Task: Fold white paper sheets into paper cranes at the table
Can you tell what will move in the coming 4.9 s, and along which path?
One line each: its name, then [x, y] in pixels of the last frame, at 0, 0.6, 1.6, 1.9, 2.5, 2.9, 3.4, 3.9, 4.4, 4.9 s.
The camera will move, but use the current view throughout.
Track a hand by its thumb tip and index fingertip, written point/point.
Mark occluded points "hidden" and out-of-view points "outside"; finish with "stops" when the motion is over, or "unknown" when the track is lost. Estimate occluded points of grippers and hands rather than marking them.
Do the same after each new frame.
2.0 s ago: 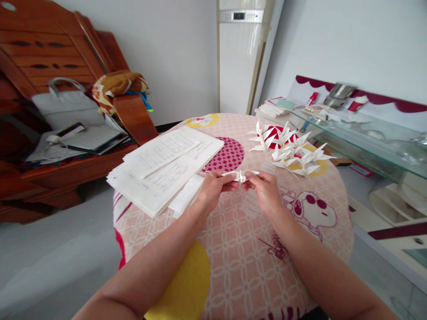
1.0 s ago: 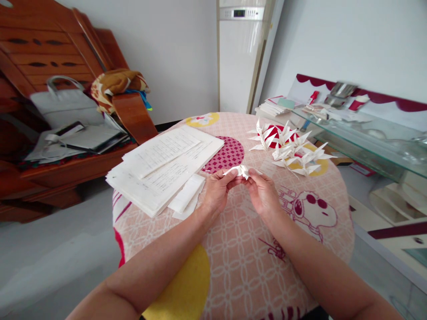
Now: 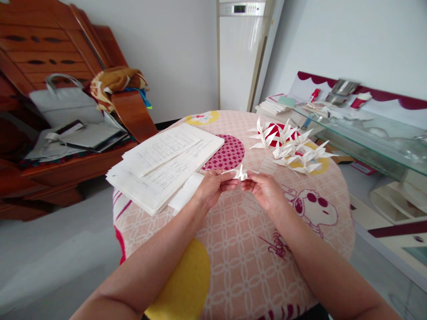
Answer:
left hand: [236, 173]/[237, 174] [238, 169]/[238, 171] [236, 171]/[237, 173] [237, 169]/[237, 172] [235, 171]/[239, 174] [234, 178]/[239, 166] [230, 178]/[232, 178] [230, 178]/[233, 177] [228, 178]/[231, 177] [231, 175]/[238, 177]

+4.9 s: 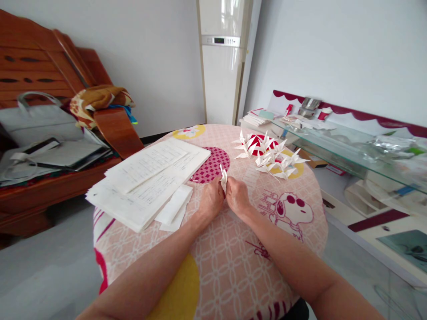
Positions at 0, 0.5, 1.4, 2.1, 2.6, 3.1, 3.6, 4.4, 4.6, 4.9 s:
white paper crane: [223, 179] [224, 178] [223, 180] [226, 189] [225, 189] [259, 167] [269, 172] [268, 179] stops
left hand: [218, 185]/[224, 186] [216, 185]/[222, 184] [203, 187]/[214, 181] [209, 192]/[218, 194] [207, 190]/[215, 191] [207, 189]/[215, 190] [208, 190]/[216, 190] [158, 167]/[162, 166] [154, 172]/[157, 169] [156, 177]/[158, 170]
right hand: [227, 183]/[225, 187] [226, 184]/[223, 188] [243, 186]/[233, 178] [239, 185]/[233, 184] [231, 190]/[230, 193] [259, 173]/[256, 177] [276, 178]/[272, 179] [230, 194]/[232, 199] [236, 189]/[240, 197] [235, 190]/[239, 197]

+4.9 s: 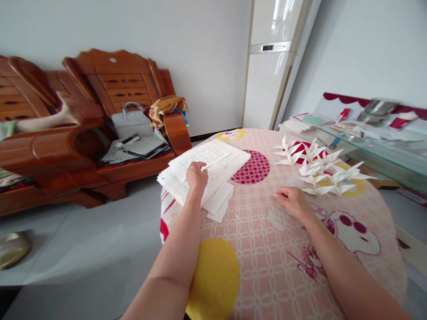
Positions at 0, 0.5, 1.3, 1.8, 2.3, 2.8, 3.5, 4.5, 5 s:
white paper sheet with writing on one side: [202, 159] [202, 159] [204, 157] [213, 164] [213, 165] [213, 164] [245, 184] [281, 203] [275, 197]
left hand: [204, 170]/[206, 165] [198, 172]/[194, 170] [198, 169]/[198, 169] [216, 184]/[211, 183] [212, 184]/[210, 182] [212, 185]/[211, 182] [266, 201]/[265, 201] [254, 208]/[244, 216] [249, 193]/[246, 179]
right hand: [275, 195]/[279, 203] [275, 195]/[281, 203] [276, 195]/[280, 203] [275, 195]/[279, 203] [275, 195]/[279, 203] [275, 195]/[279, 203] [267, 201]/[256, 192] [296, 215]/[300, 224] [297, 210]/[290, 202]

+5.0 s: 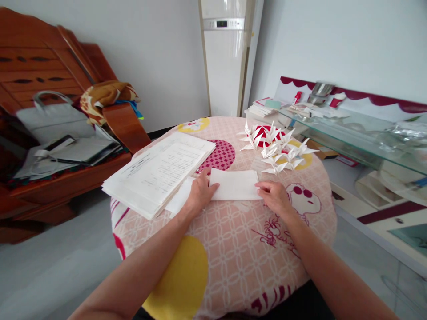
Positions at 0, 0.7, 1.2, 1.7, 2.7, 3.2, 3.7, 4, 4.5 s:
left hand: [215, 184]/[211, 171] [216, 186]/[218, 180] [216, 186]/[217, 179] [216, 185]/[218, 179] [218, 184]/[218, 180] [219, 186]/[228, 181] [231, 196]/[240, 189] [236, 200]/[239, 187] [228, 201]/[236, 186]
right hand: [260, 191]/[254, 185] [262, 195]/[255, 188] [262, 195]/[255, 189] [262, 196]/[255, 190] [261, 195]/[254, 190] [262, 195]/[256, 190] [253, 198]/[249, 203] [246, 205]/[239, 205] [265, 207]/[258, 211]

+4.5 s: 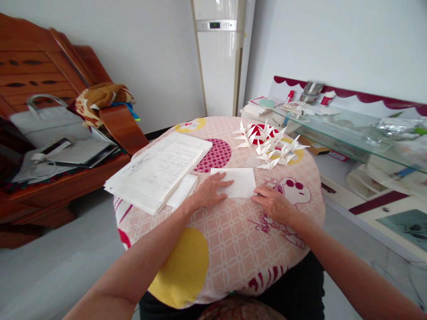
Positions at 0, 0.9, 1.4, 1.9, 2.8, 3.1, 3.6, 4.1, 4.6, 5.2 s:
left hand: [226, 195]/[233, 182] [210, 199]/[228, 186] [212, 196]/[225, 190] [223, 208]/[219, 212] [218, 188]/[217, 191] [214, 193]/[215, 187] [212, 191]/[215, 187] [211, 190]/[213, 186] [211, 190]/[213, 185] [208, 187]/[211, 184]
right hand: [260, 200]/[253, 204] [254, 198]/[249, 197] [251, 196]/[249, 199] [246, 199]/[244, 201] [242, 196]/[233, 185] [244, 193]/[235, 189] [243, 193]/[234, 190] [244, 191]/[234, 186] stops

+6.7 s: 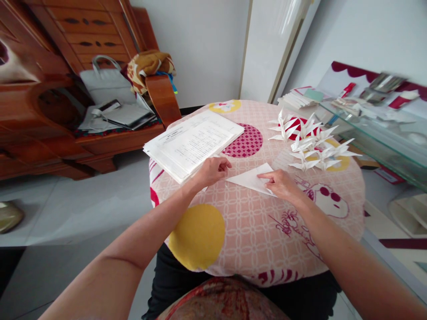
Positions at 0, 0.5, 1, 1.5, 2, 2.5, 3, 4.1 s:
white paper sheet with writing on one side: [254, 180] [255, 180] [257, 181] [257, 179] [255, 178] [260, 179] [260, 179] [265, 180]
left hand: [224, 173]/[230, 171] [250, 211]/[247, 186] [249, 214]/[248, 188] [249, 212]/[244, 190] [254, 214]/[258, 190] [257, 220]/[262, 190] [257, 221]/[271, 195] [259, 198]/[262, 178]
right hand: [269, 185]/[258, 177] [268, 185]/[258, 177] [269, 185]/[259, 177] [269, 185]/[257, 177] [268, 184]/[258, 176] [278, 193]/[266, 179] [276, 194]/[266, 181] [281, 196]/[272, 178]

